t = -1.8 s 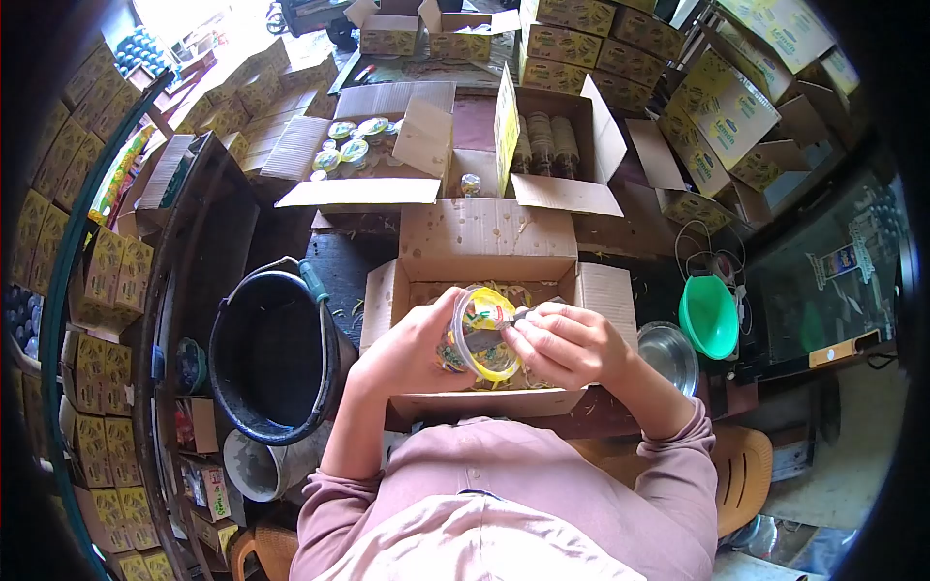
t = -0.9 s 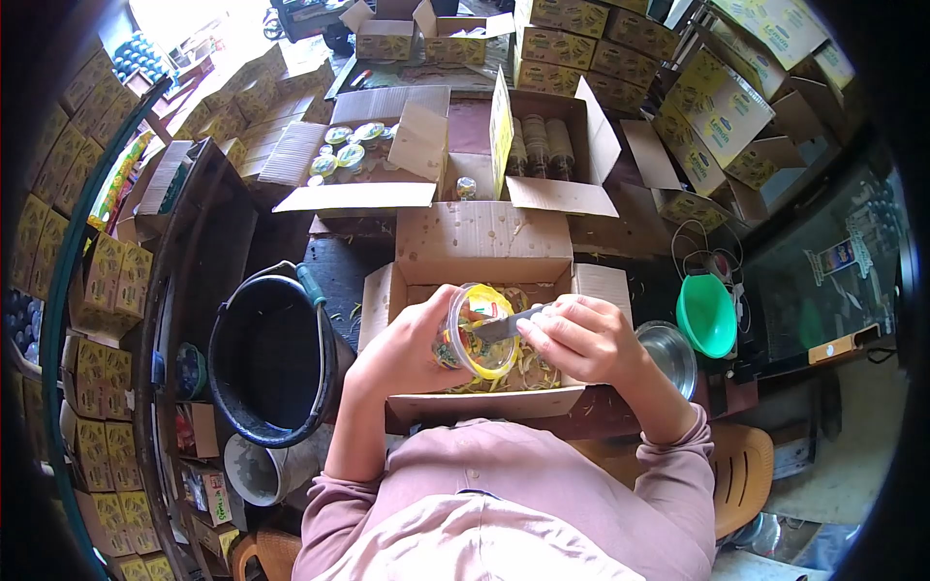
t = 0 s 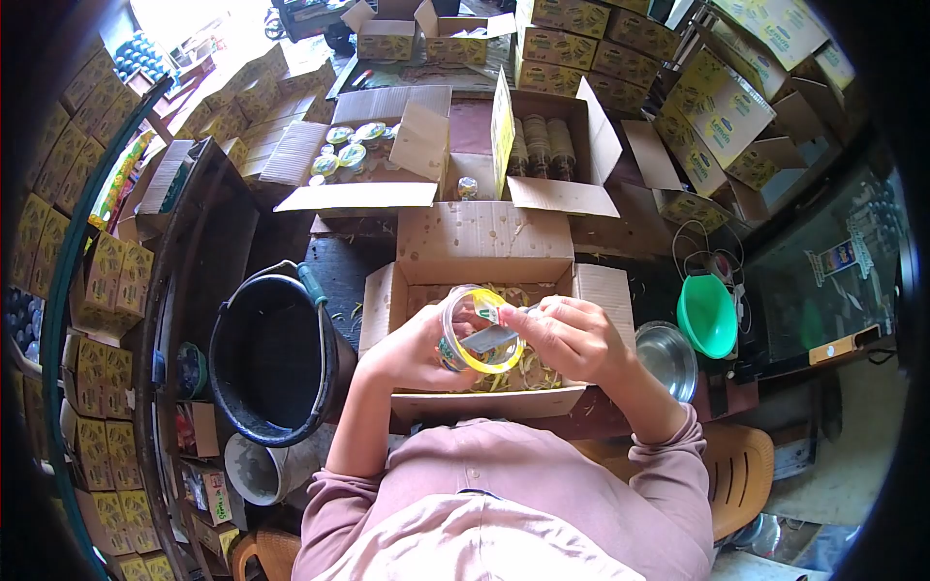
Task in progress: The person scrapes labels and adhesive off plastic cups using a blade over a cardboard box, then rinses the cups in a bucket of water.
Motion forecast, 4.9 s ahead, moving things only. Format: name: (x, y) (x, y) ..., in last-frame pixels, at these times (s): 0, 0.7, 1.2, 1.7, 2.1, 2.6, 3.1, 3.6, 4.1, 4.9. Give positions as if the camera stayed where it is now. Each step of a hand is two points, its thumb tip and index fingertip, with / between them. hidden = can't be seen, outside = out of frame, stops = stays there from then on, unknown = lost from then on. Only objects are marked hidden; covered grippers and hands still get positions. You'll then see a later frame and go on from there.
clear plastic cup with yellow rim: (480, 331) (480, 339) (491, 343) (486, 349) (475, 337) (473, 316) (457, 313) (440, 339) (457, 339) (462, 316)
small metal blade: (493, 337) (505, 318) (493, 331) (489, 333) (539, 296) (535, 297) (530, 297) (549, 301) (537, 312) (527, 317)
left hand: (476, 374)/(491, 309) (471, 395)/(499, 324) (477, 399)/(512, 344) (460, 407)/(500, 371) (468, 376)/(484, 320) (463, 339)/(464, 286) (456, 341)/(444, 282) (462, 381)/(446, 306) (482, 385)/(463, 306) (488, 353)/(450, 284)
right hand: (519, 334)/(504, 312) (531, 322)/(523, 282) (516, 332)/(514, 292) (523, 331)/(509, 325) (572, 290)/(538, 252) (522, 328)/(507, 253) (552, 310)/(576, 233) (557, 318)/(560, 307) (532, 334)/(537, 320) (522, 335)/(533, 326)

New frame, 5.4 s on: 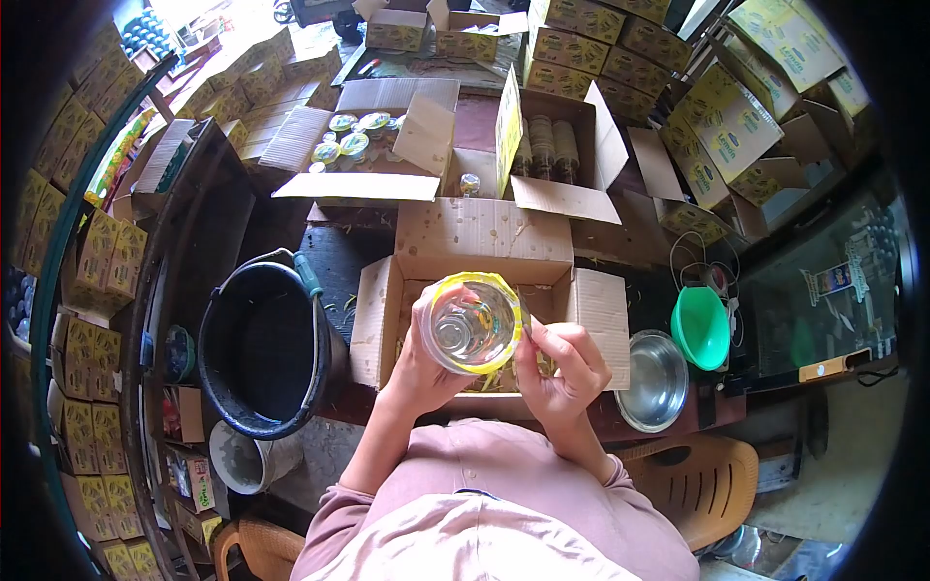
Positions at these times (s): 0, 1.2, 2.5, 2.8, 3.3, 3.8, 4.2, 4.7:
left hand: (493, 361)/(456, 292) (487, 365)/(456, 293) (485, 368)/(465, 290) (493, 374)/(470, 297) (488, 374)/(472, 304) (487, 370)/(469, 297) (490, 373)/(479, 306) (487, 367)/(480, 296)
right hand: (524, 334)/(529, 325) (526, 335)/(531, 325) (515, 351)/(532, 346) (520, 347)/(531, 343) (524, 338)/(534, 322) (523, 342)/(533, 336) stops

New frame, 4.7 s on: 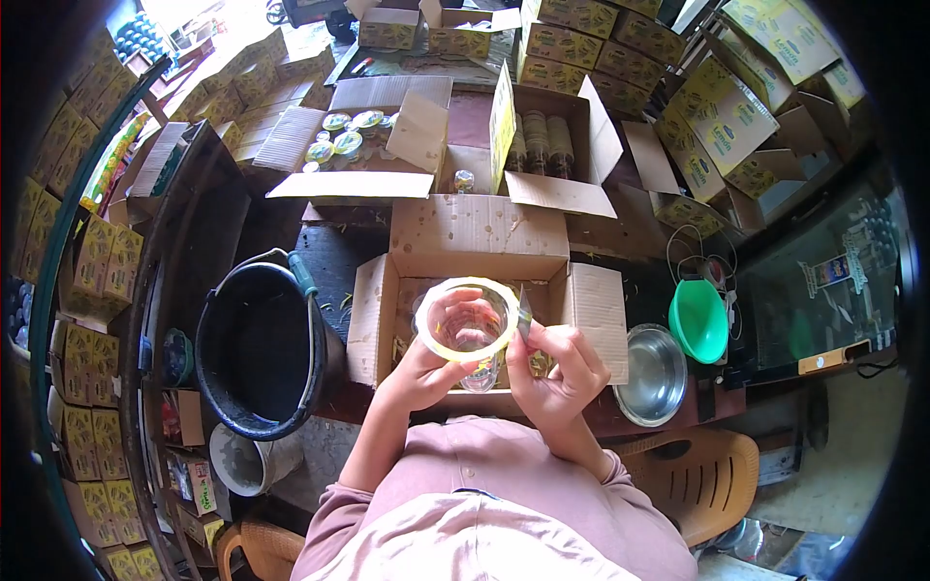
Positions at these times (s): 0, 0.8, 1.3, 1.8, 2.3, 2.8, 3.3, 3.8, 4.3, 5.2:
small metal blade: (523, 315) (517, 309) (525, 301) (538, 289) (521, 314) (518, 307) (511, 304) (513, 308) (514, 305) (523, 301)
left hand: (482, 363)/(473, 291) (493, 362)/(456, 289) (491, 371)/(468, 302) (490, 365)/(481, 288) (482, 361)/(465, 281) (480, 362)/(466, 287) (489, 366)/(466, 291) (483, 377)/(470, 300) (493, 380)/(478, 309) (497, 381)/(482, 306)
right hand: (519, 335)/(527, 326) (521, 328)/(551, 306) (520, 331)/(552, 297) (531, 319)/(579, 272) (511, 337)/(586, 287) (515, 332)/(581, 290) (511, 331)/(582, 281) (513, 334)/(577, 278) (515, 332)/(582, 273) (521, 333)/(589, 276)

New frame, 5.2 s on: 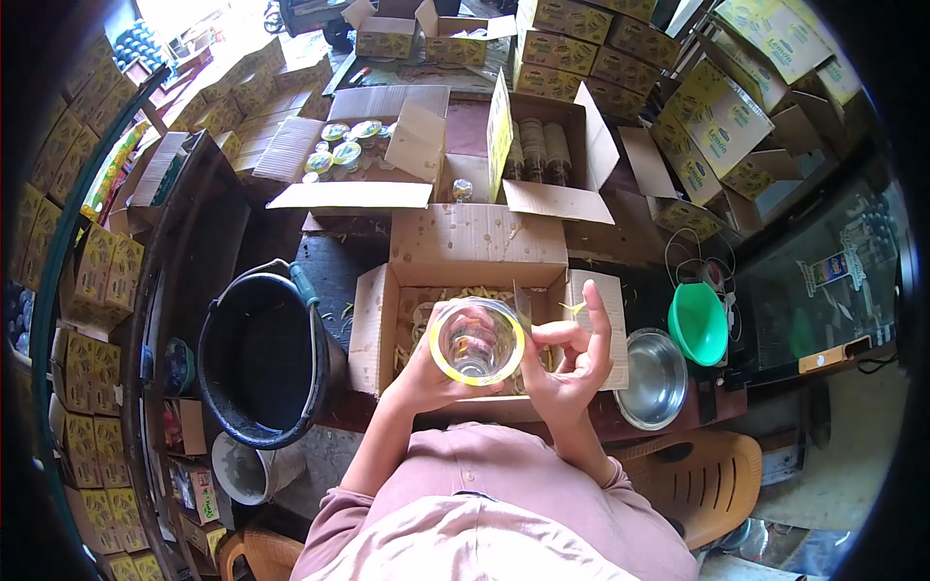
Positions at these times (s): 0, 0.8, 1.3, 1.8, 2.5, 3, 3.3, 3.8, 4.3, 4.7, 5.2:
clear plastic cup with yellow rim: (477, 341) (478, 346) (469, 329) (476, 342) (474, 323) (479, 325) (477, 330) (479, 343) (479, 348) (471, 334) (471, 338)
left hand: (498, 388)/(482, 314) (494, 382)/(483, 321) (492, 374)/(473, 295) (492, 386)/(486, 312) (488, 366)/(472, 300) (478, 366)/(473, 302) (484, 370)/(472, 304) (489, 381)/(481, 316) (496, 392)/(490, 321) (498, 378)/(477, 299) (494, 379)/(478, 307)

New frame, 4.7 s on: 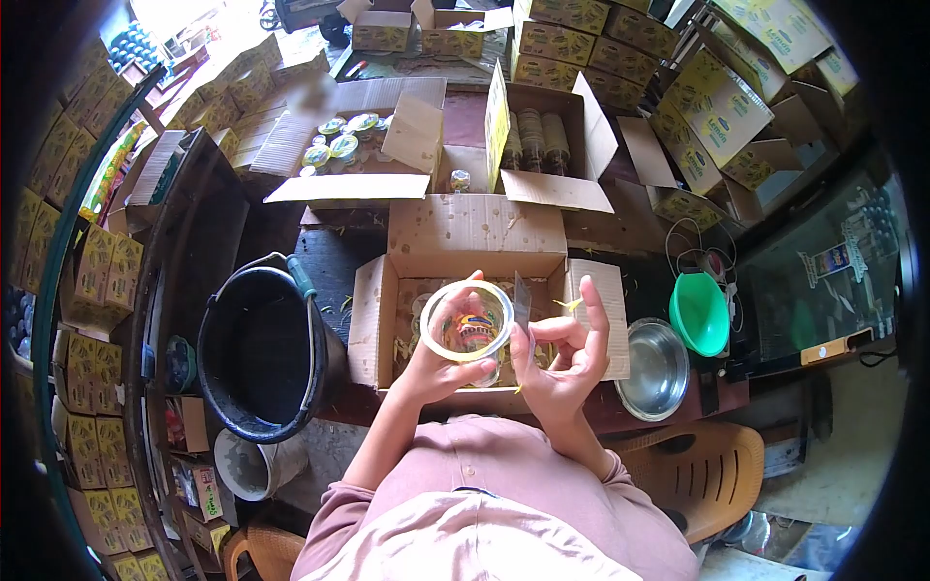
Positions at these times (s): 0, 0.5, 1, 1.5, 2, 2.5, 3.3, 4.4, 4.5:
right hand: (512, 334)/(586, 276) (514, 335)/(583, 275) (518, 328)/(584, 281) (527, 318)/(547, 250) (530, 323)/(546, 300) (512, 334)/(521, 322) stops

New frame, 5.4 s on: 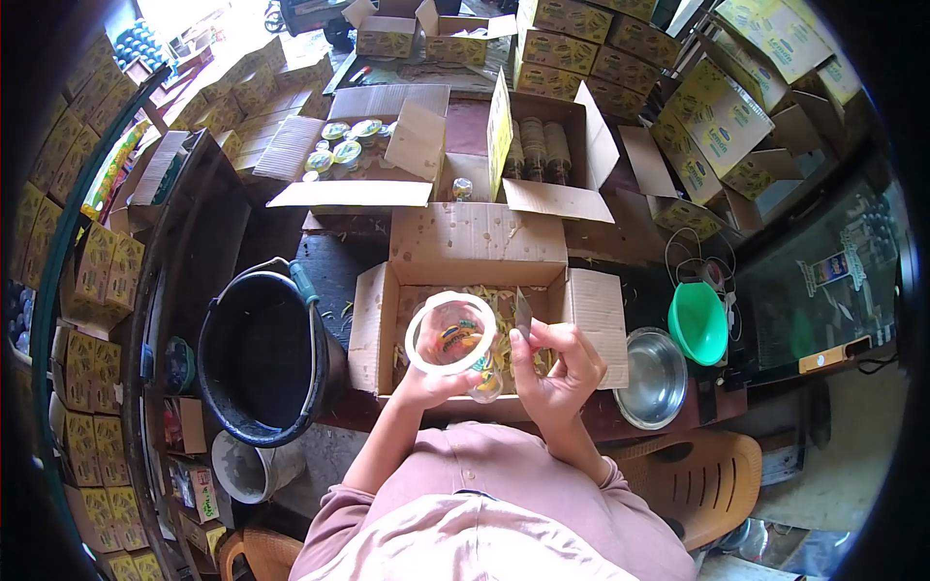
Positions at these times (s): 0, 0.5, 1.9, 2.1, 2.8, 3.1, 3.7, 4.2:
clear plastic cup with yellow rim: (453, 338) (452, 334) (477, 349) (474, 346) (467, 354) (472, 357) (446, 306) (444, 319)
small metal blade: (523, 312) (495, 318) (519, 312) (548, 283) hidden hidden (529, 303) (491, 351)
left hand: (478, 379)/(462, 298) (473, 366)/(456, 299) (502, 390)/(484, 317) (492, 371)/(469, 306) (481, 396)/(483, 312) (480, 401)/(486, 313) (473, 338)/(432, 274) (463, 346)/(414, 285)
right hand: (517, 336)/(531, 329) (499, 340)/(509, 332) (519, 334)/(528, 325) (536, 310)/(550, 290) (536, 341)/(511, 283) (524, 342)/(489, 292) (556, 317)/(554, 309) (532, 355)/(523, 348)

